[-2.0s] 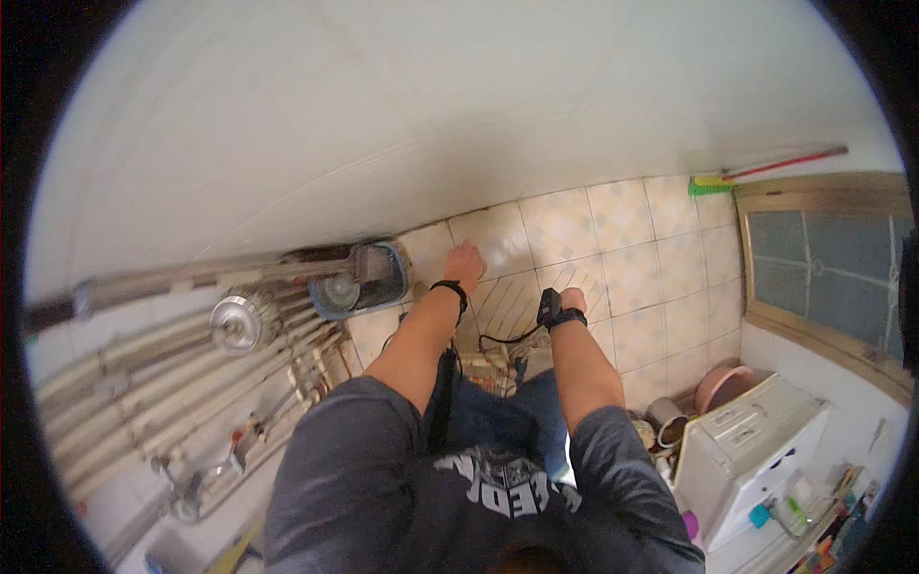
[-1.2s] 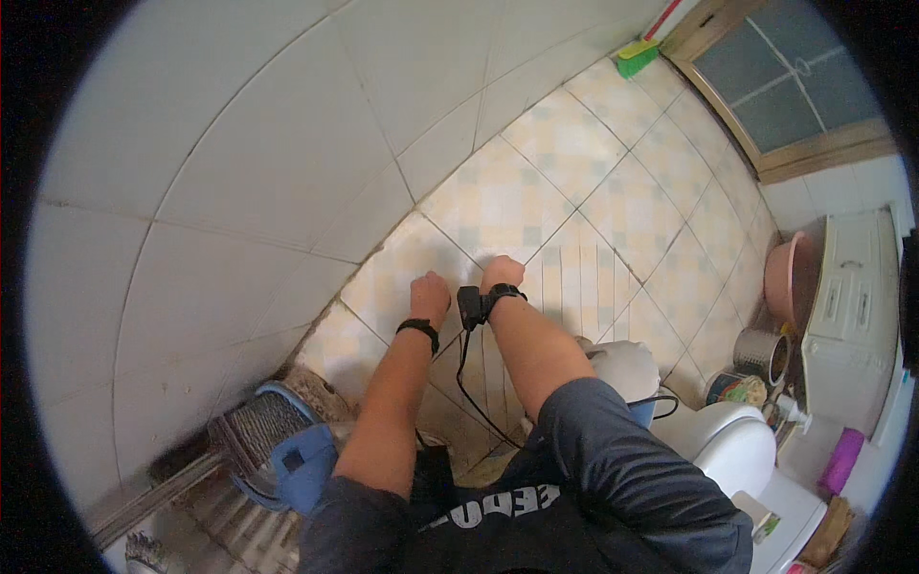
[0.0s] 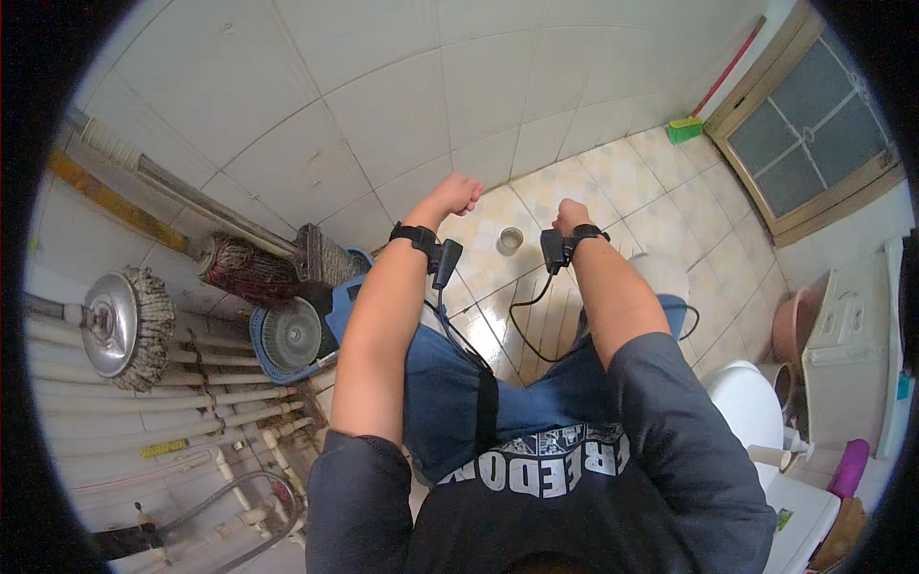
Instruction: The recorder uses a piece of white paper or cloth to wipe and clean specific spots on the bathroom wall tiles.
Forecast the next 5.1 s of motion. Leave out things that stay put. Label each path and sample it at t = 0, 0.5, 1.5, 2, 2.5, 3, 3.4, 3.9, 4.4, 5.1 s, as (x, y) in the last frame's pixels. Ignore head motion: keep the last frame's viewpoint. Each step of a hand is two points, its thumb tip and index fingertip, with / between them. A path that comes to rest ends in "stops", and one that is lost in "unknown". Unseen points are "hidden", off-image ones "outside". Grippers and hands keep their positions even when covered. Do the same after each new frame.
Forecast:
crumpled white paper wad: hidden hidden (351, 99) (367, 87) (375, 99) (381, 109) (385, 118) (390, 127) (345, 119) (367, 136)
left hand: (476, 184)/(481, 193) (437, 186)/(438, 191) (359, 94)/(348, 92) (373, 91)/(366, 85) (377, 107)/(373, 103) (377, 169)/(377, 167) (377, 142)/(378, 140) (389, 138)/(386, 133) (349, 119)/(343, 114) (364, 140)/(362, 131)
right hand: (555, 209)/(555, 211) (514, 184)/(513, 186) (464, 159)/(462, 164) (458, 164)/(457, 170) (467, 166)/(466, 171) (451, 172)/(449, 178) (465, 179)/(466, 183) (442, 176)/(443, 183) (409, 158)/(401, 159) (435, 167)/(431, 171)

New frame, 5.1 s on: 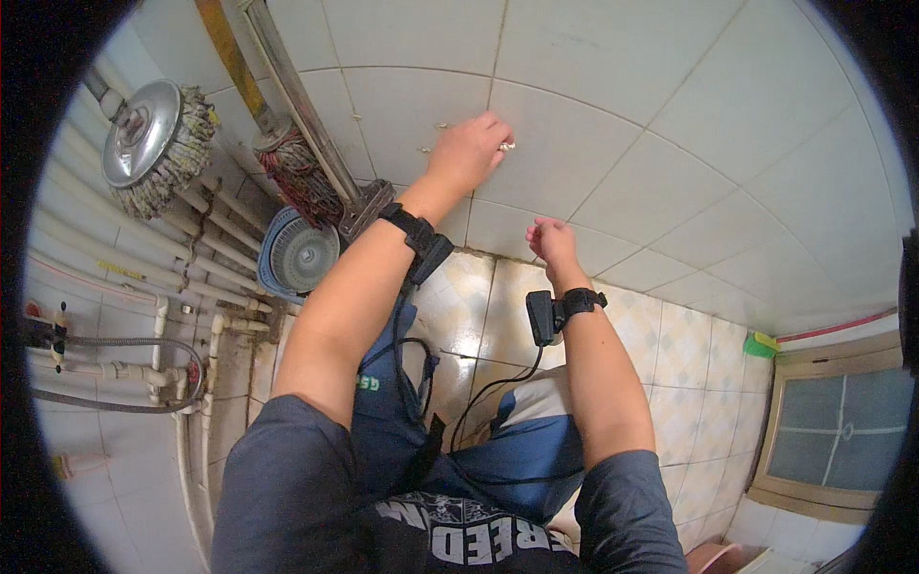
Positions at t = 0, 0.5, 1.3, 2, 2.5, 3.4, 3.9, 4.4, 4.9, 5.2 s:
crumpled white paper wad: (505, 146) (488, 132) (508, 139) (500, 119) (503, 154) (495, 162) (492, 166) (481, 201) (500, 157) (486, 198)
left hand: (499, 147)/(504, 139) (484, 131)/(489, 120) (502, 139)/(507, 129) (496, 120)/(489, 114) (497, 158)/(494, 155) (488, 168)/(488, 161) (472, 150)/(476, 143) (471, 147)/(477, 145) (456, 123)/(460, 119) (454, 131)/(458, 129)
right hand: (542, 220)/(535, 219) (541, 227)/(535, 225) (539, 233)/(534, 233) (540, 229)/(534, 231) (531, 228)/(527, 229) (498, 163)/(486, 166) (501, 164)/(491, 167) (493, 202)/(491, 202) (502, 156)/(498, 156) (485, 192)/(485, 191)

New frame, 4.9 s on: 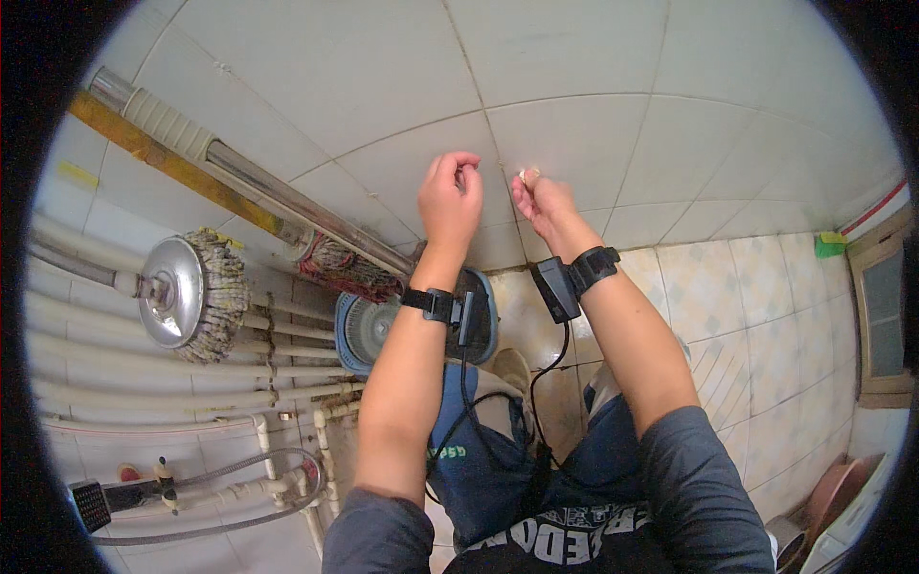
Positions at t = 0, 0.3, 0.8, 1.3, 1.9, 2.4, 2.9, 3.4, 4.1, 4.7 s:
crumpled white paper wad: (524, 175) (527, 214) (548, 148) (554, 187) (562, 171) (567, 188) (575, 174) (574, 163) (595, 170) (590, 180)
left hand: (468, 166)/(470, 161) (471, 175)/(473, 171) (476, 169)/(479, 163) (490, 172)/(492, 168) (490, 174)/(493, 170) (500, 176)/(503, 171) (496, 177)/(498, 172) (495, 178)/(498, 174) (513, 179)/(515, 173) (517, 181)/(519, 176)
right hand: (525, 173)/(522, 174) (524, 209)/(523, 209) (544, 147)/(537, 155) (553, 178)/(547, 182) (563, 166)/(558, 170) (569, 183)/(563, 185) (580, 166)/(571, 172) (577, 157)/(567, 167) (596, 162)/(590, 170) (590, 176)/(583, 181)

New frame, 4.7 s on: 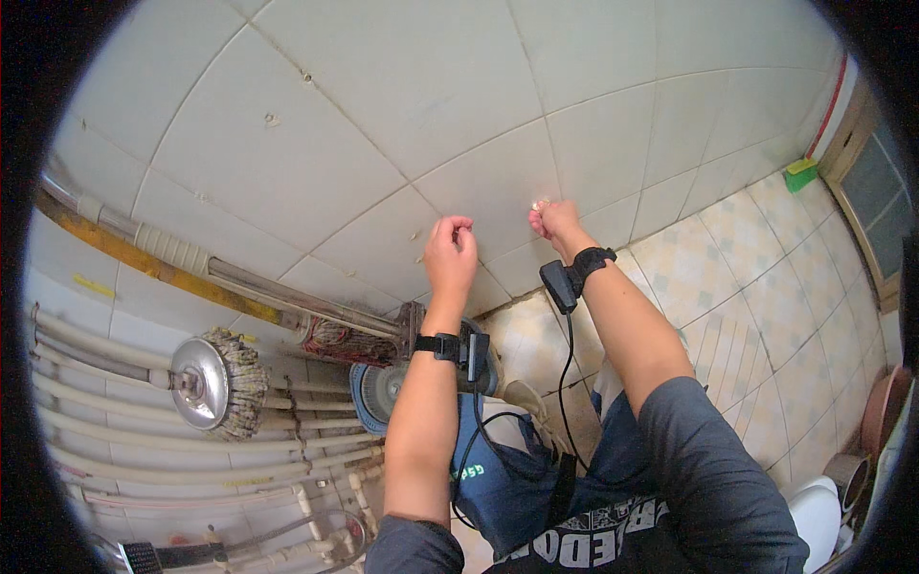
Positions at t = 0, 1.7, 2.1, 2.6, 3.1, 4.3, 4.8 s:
crumpled white paper wad: (538, 205) (531, 183) (536, 203) (528, 223) (533, 164) (536, 136) (487, 159)
right hand: (537, 202)/(532, 208) (533, 175)/(527, 183) (535, 195)/(530, 199) (528, 216)/(525, 216) (528, 172)/(537, 174) (534, 141)/(540, 146) (493, 164)/(503, 166)

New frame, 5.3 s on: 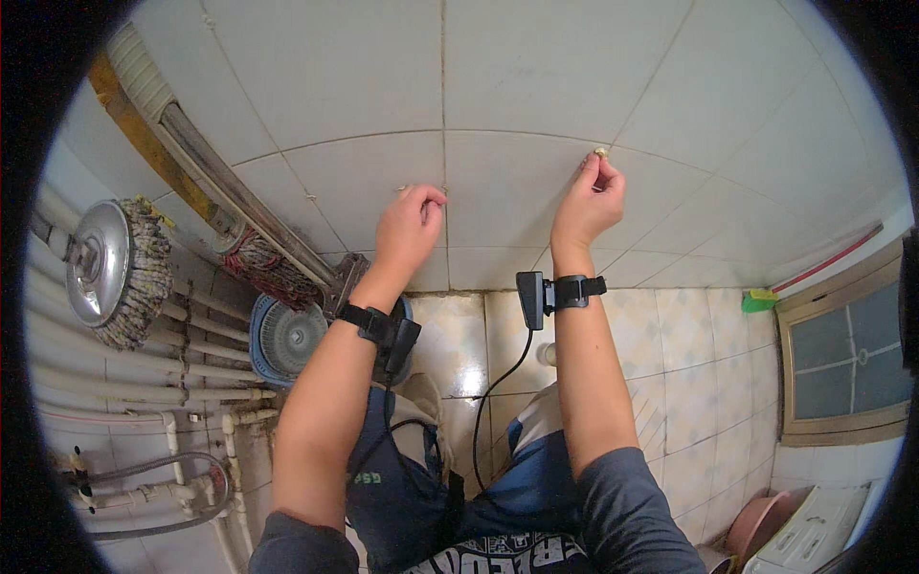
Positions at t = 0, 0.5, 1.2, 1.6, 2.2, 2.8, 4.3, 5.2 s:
crumpled white paper wad: (599, 154) (488, 167) (585, 162) (518, 158) (581, 165) (456, 183) (580, 178) (598, 190)
left hand: (434, 205)/(438, 200) (431, 203)/(433, 198) (431, 194)/(433, 189) (423, 188)/(426, 183) (439, 182)/(442, 177) (404, 182)/(408, 178) (417, 187)/(421, 182) (416, 189)/(419, 185)
right hand: (593, 158)/(595, 166) (491, 174)/(499, 179) (583, 167)/(583, 172) (526, 168)/(529, 176) (576, 168)/(576, 176) (459, 192)/(468, 192) (573, 182)/(575, 189) (595, 191)/(597, 198)

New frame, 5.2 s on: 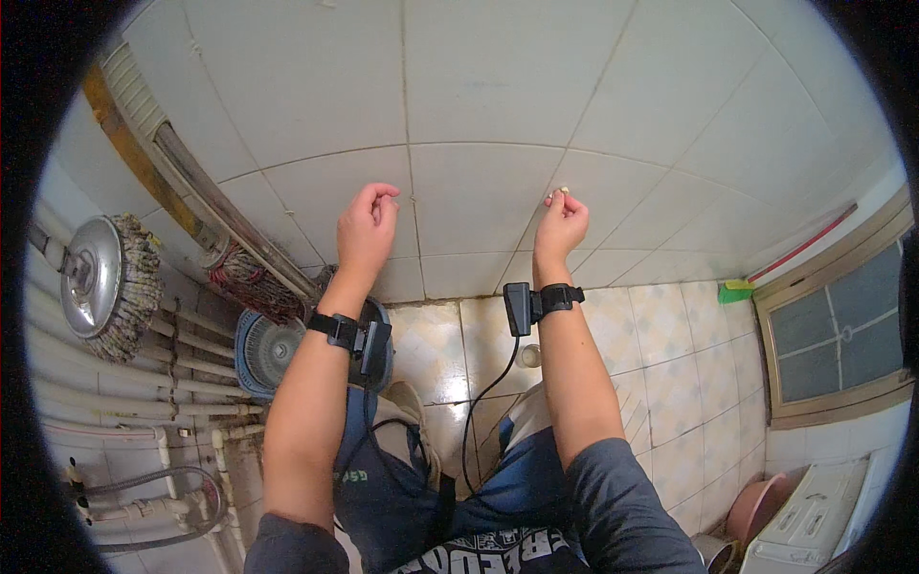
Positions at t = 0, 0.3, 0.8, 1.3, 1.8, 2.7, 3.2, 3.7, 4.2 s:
crumpled white paper wad: (563, 191) (555, 191) (542, 187) (524, 222) (512, 229) (497, 235) (491, 221) (480, 189) (485, 174)
left hand: (389, 198)/(392, 194) (394, 196)/(398, 191) (397, 196)/(400, 191) (404, 199)/(408, 194) (422, 200)/(425, 196) (408, 204)/(412, 200) (430, 213)/(434, 209) (454, 220)/(456, 205) (463, 209)/(486, 178)
right hand: (560, 192)/(562, 199) (553, 190)/(553, 199) (538, 189)/(531, 202) (515, 221)/(510, 233) (508, 224)/(502, 233) (494, 233)/(488, 240) (497, 217)/(483, 227) (487, 191)/(475, 205) (485, 174)/(473, 193)

